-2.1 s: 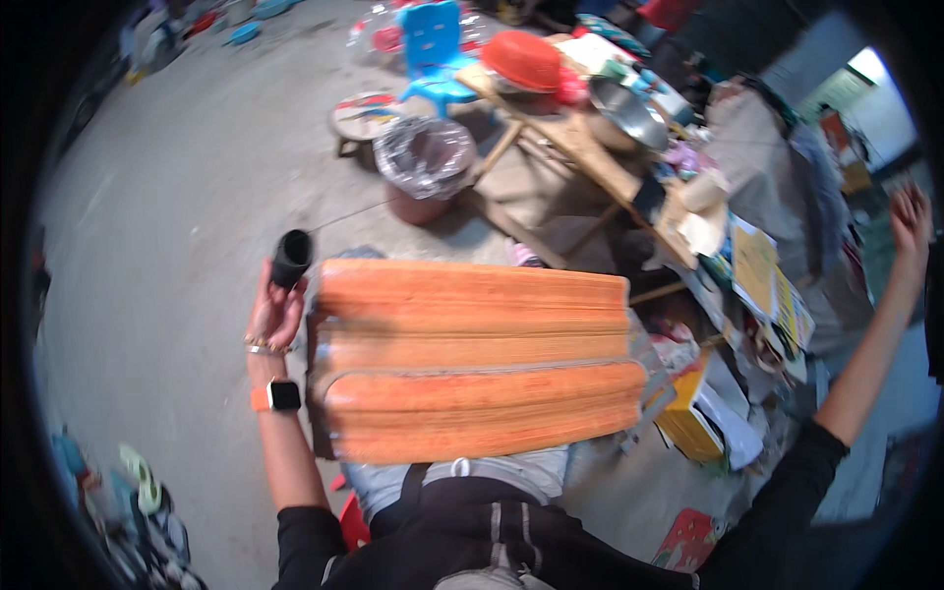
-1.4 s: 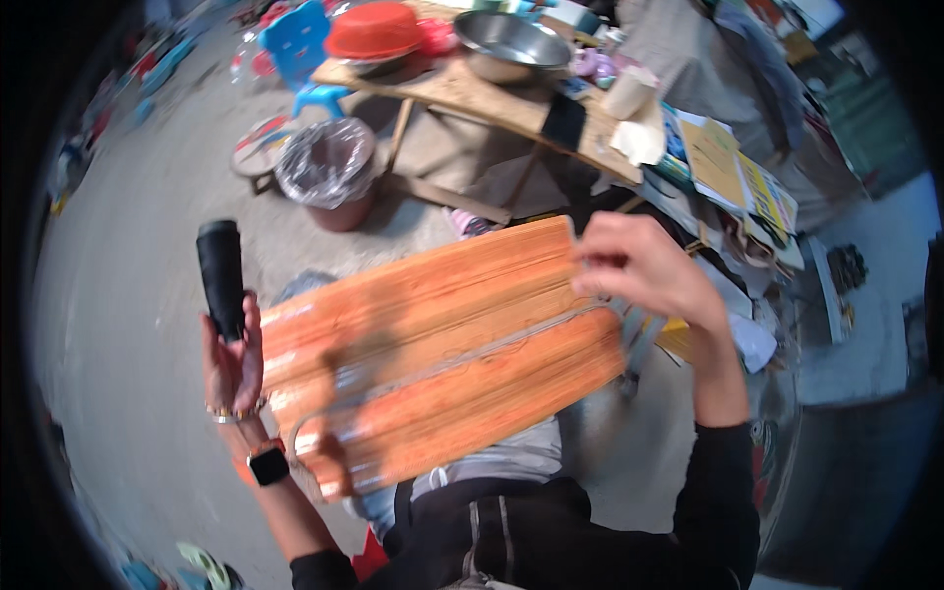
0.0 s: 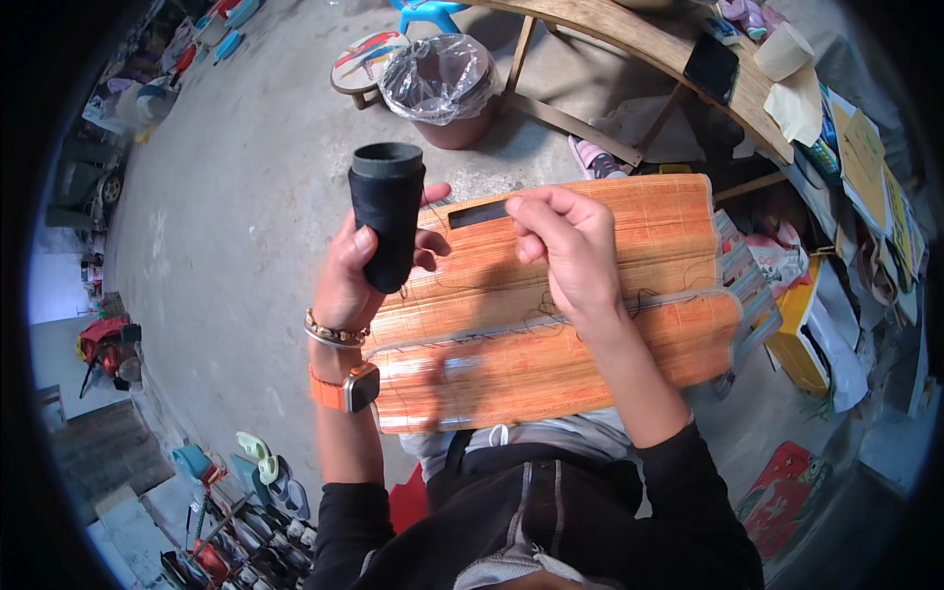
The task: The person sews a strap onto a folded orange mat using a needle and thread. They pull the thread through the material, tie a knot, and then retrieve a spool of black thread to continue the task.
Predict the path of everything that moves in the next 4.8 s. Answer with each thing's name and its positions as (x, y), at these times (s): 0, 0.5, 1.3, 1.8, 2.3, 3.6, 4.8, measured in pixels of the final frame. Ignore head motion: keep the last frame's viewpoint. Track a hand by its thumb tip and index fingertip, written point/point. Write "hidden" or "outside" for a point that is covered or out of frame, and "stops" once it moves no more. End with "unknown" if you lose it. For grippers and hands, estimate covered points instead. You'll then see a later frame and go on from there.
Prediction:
black thread spool: (386, 215) (431, 250) (534, 346) (546, 380) (538, 258) outside (624, 3)
flat metal blade: (481, 214) (488, 211) (494, 271) (593, 168) (774, 128) (657, 270) (755, 114)
length of black thread: (552, 305) (618, 310) (632, 304) (553, 304) (591, 293) (559, 272) (584, 289)
left hand: (363, 228)/(423, 189) (445, 299)/(448, 230) (515, 373)/(545, 316) (530, 397)/(557, 355) (528, 311)/(548, 248) outside (512, 75)/(501, 54)
right hand: (514, 203)/(505, 210) (511, 203)/(504, 217) (507, 250)/(498, 259) (618, 186)/(603, 180) (788, 140)/(780, 138) (605, 279)/(600, 279) (768, 115)/(764, 120)

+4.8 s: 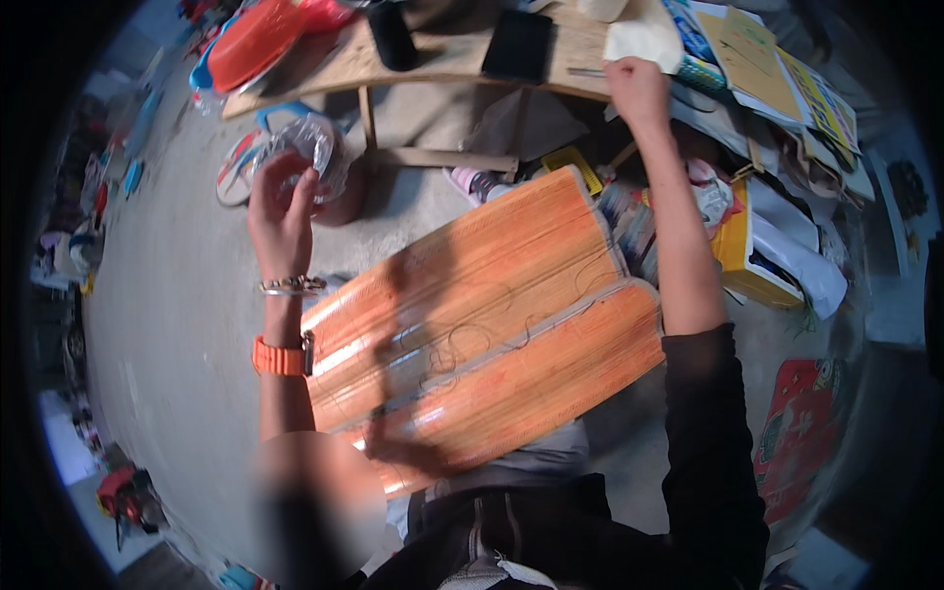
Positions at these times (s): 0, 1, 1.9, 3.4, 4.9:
flat metal blade: (588, 72) (539, 99) hidden hidden hidden
length of black thread: (460, 344) (460, 345) (436, 351) (432, 346) (433, 344)
sewing needle: hidden (454, 301) (444, 365) (426, 380) (423, 377)
left hand: (311, 174)/(299, 156) (419, 304)/(421, 312) (423, 402)/(427, 401) (407, 388)/(416, 394) (407, 386)/(410, 382)
right hand: (613, 64)/(614, 70) (463, 306)/(460, 300) (453, 356)/(444, 350) (447, 389)/(434, 377) (442, 386)/(431, 375)

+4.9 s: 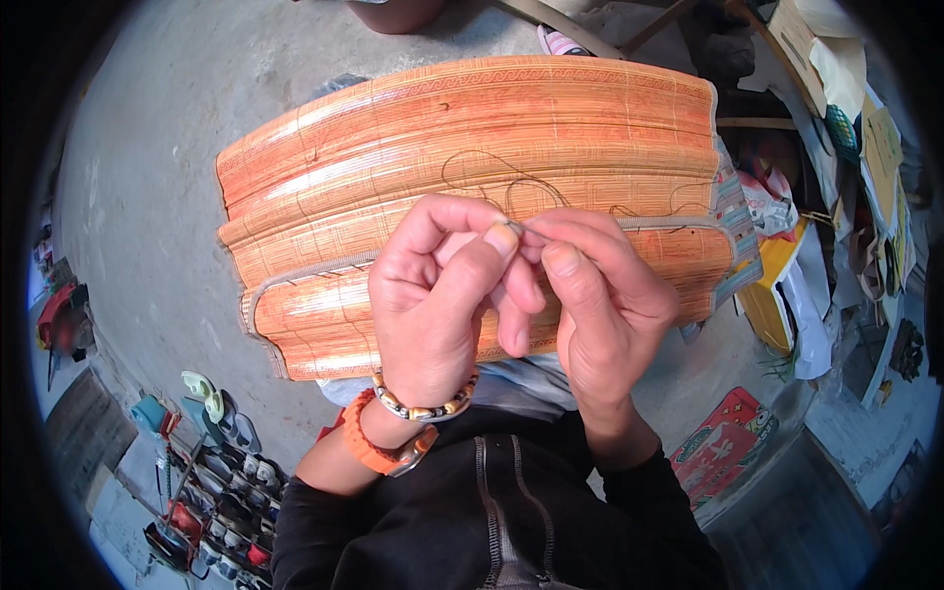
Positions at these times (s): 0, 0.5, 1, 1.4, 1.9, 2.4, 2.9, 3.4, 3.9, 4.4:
length of black thread: (516, 189) (508, 186) (506, 183) (506, 182) (505, 180) (504, 178) stops
sewing needle: (524, 229) (518, 222) (518, 217) (518, 213) (517, 211) stops
left hand: (494, 232)/(502, 228) (483, 225)/(493, 215) (481, 221)/(495, 209) (476, 206)/(496, 196) (472, 202)/(491, 192) (482, 216)/(497, 195) (481, 211)/(505, 196) (482, 209)/(499, 200) (477, 205)/(492, 202) (474, 203)/(492, 199)
right hand: (548, 254)/(542, 230) (539, 252)/(536, 223) (535, 247)/(532, 219) (535, 247)/(531, 216) (533, 244)/(529, 213) (535, 239)/(532, 210) (539, 237)/(536, 208) (535, 233)/(531, 206) stops

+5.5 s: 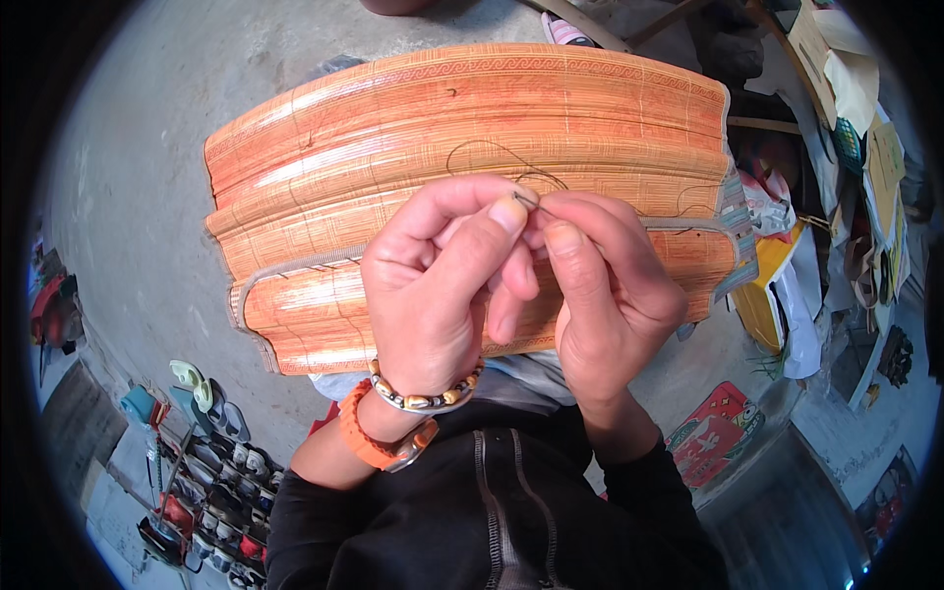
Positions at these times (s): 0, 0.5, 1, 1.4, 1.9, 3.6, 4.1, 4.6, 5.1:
length of black thread: (522, 173) (521, 171) (521, 173) (521, 172) (517, 173) (565, 231) (710, 275) (690, 287) (623, 266)
sewing needle: (538, 208) (537, 209) (536, 214) (536, 214) (528, 219) (782, 323) hidden hidden hidden
left hand: (497, 211)/(517, 188) (496, 213)/(512, 193) (493, 212)/(510, 195) (495, 215)/(511, 196) (492, 203)/(504, 196) (362, 161)/(386, 162) (399, 126)/(423, 136) (530, 198)/(533, 215) (535, 224)/(532, 231)
right hand: (551, 232)/(553, 207) (550, 232)/(551, 207) (549, 236)/(548, 213) (546, 233)/(549, 212) (540, 233)/(542, 209) (835, 346)/(821, 342) (887, 485)/(885, 469) (724, 569)/(728, 566) (662, 323)/(665, 311)

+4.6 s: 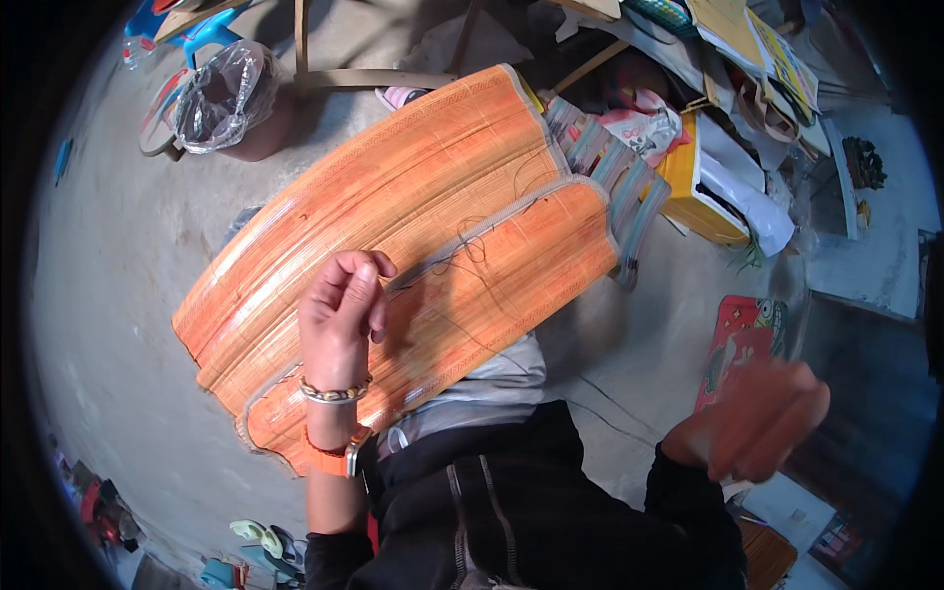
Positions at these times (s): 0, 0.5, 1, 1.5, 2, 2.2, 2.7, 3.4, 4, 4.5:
length of black thread: (472, 254) (479, 265) (477, 267) (535, 302) (445, 263) (427, 250) (432, 245) (479, 238) (496, 242) (498, 239)
left hand: (362, 264)/(375, 272) (388, 277)/(394, 282) (402, 282)/(403, 287) (466, 273)/(466, 281) (312, 334)/(321, 346) (290, 360)/(301, 370) (302, 375)/(308, 383) (323, 355)/(328, 363) (391, 323)/(394, 332) (463, 288)/(461, 293)
right hand: (735, 474)/(729, 469) (551, 288)/(547, 277) (504, 258)/(508, 254) (559, 332)/(562, 328) (466, 253)/(459, 229) (519, 245)/(507, 229) (590, 295)/(591, 271) (625, 310)/(622, 310) (626, 332)/(625, 333) (567, 302)/(569, 298)

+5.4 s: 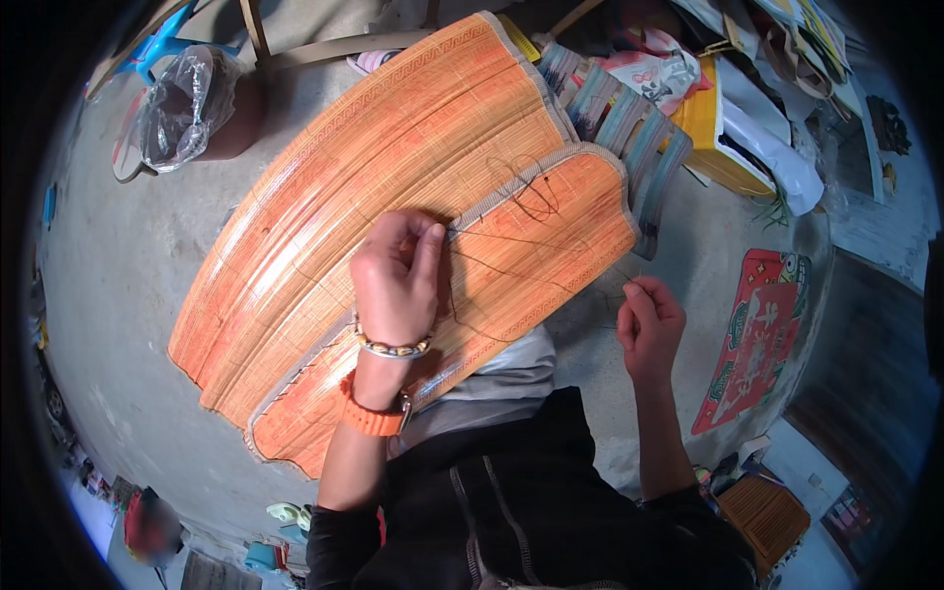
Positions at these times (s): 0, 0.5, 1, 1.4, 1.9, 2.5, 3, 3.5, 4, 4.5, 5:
length of black thread: (509, 236) (491, 249) (515, 223) (492, 248) (436, 292) (396, 321) (428, 312) (368, 350) (334, 362) (324, 359) (390, 333)
left hand: (435, 231)/(429, 235) (342, 303)/(346, 304) (539, 265)/(555, 275) (332, 265)/(357, 255) (229, 372)/(237, 364) (242, 418)/(255, 413) (266, 439)/(277, 437) (302, 438)/(306, 435) (267, 454)/(272, 450) (417, 349)/(412, 347) (321, 324)/(324, 326)
right hand: (630, 288)/(627, 290) (649, 294)/(644, 293) (648, 348)/(644, 350) (670, 333)/(660, 339) (635, 326)/(627, 336) (582, 334)/(569, 336) (571, 325)/(563, 302) (421, 333)/(418, 314) (403, 318)/(403, 314) (493, 315)/(490, 318) (615, 260)/(598, 255)

